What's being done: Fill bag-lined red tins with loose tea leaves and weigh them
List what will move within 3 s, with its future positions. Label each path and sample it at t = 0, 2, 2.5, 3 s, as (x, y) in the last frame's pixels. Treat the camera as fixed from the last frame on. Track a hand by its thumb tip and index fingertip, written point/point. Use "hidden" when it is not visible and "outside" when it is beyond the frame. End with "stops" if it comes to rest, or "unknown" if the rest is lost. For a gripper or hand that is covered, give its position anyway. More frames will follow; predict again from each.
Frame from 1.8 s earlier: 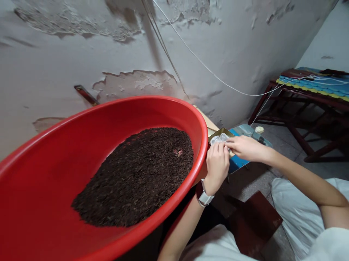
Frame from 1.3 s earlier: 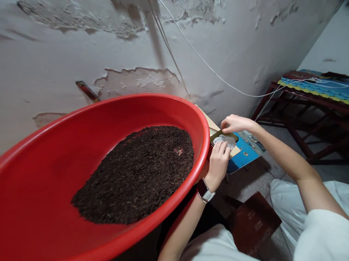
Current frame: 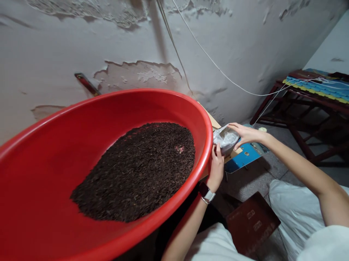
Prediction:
right hand: (232, 148)/(224, 127) (239, 132)/(235, 129) (242, 132)/(236, 129) (239, 128)/(235, 129)

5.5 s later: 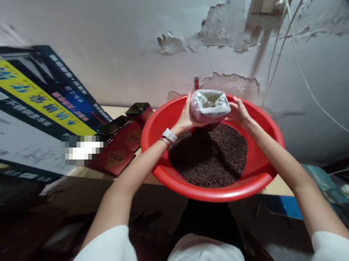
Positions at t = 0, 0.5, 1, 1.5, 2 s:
red tea tin: (210, 116) (212, 122) (222, 116) (230, 113) (223, 127)
clear plastic liner bag: (210, 105) (212, 110) (222, 106) (230, 103) (220, 119)
left hand: (208, 125)/(192, 91) (206, 131)/(201, 111) (205, 121)/(204, 121) (213, 136)/(212, 134) (206, 154)/(211, 142)
right hand: (232, 98)/(221, 103) (222, 131)/(228, 90) unknown

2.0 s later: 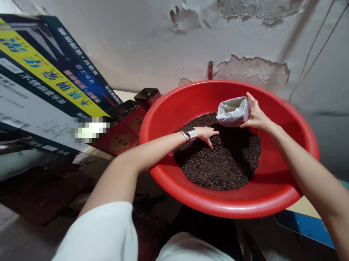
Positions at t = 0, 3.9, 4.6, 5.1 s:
red tea tin: (236, 121) (248, 107) (236, 110) (220, 121)
clear plastic liner bag: (233, 112) (251, 94) (236, 100) (220, 112)
right hand: (237, 127)/(246, 91) (245, 107)/(273, 82) (233, 116)/(254, 85) (222, 128)/(230, 95)

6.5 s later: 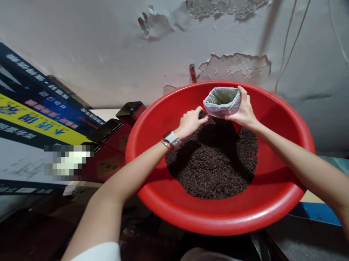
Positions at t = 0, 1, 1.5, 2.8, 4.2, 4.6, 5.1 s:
red tea tin: (224, 112) (226, 112) (228, 111) (223, 113) (228, 109) (219, 120) (230, 111)
clear plastic liner bag: (222, 102) (226, 101) (227, 100) (222, 103) (225, 99) (216, 111) (227, 101)
left hand: (209, 118)/(205, 114) (202, 135)/(195, 133) (204, 173)/(216, 146) (197, 126)/(192, 126) (215, 124)/(214, 124) (221, 100)/(218, 97) (218, 143)/(210, 140)
right hand: (222, 118)/(238, 83) (223, 115)/(242, 84) (225, 113)/(243, 84) (221, 118)/(237, 86) (225, 113)/(242, 79) (217, 126)/(226, 90) (227, 114)/(242, 84)

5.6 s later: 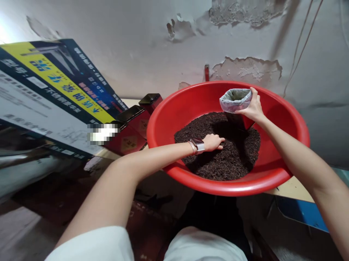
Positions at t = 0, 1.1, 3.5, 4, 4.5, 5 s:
red tea tin: (237, 111) (223, 116) (219, 118) stops
clear plastic liner bag: (236, 100) (221, 107) (217, 111) stops
left hand: (222, 147)/(221, 143) (227, 143)/(227, 138) (202, 101)/(199, 103) (204, 96)/(206, 99) unknown
right hand: (234, 112)/(248, 87) (224, 120)/(234, 92) (223, 125)/(227, 94) stops

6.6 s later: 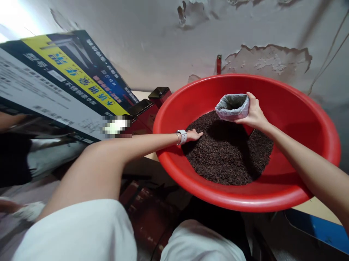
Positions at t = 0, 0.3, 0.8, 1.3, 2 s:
right hand: (233, 122)/(246, 92) (233, 122)/(244, 93) (233, 123)/(244, 92) (232, 121)/(246, 90) (238, 114)/(251, 91)

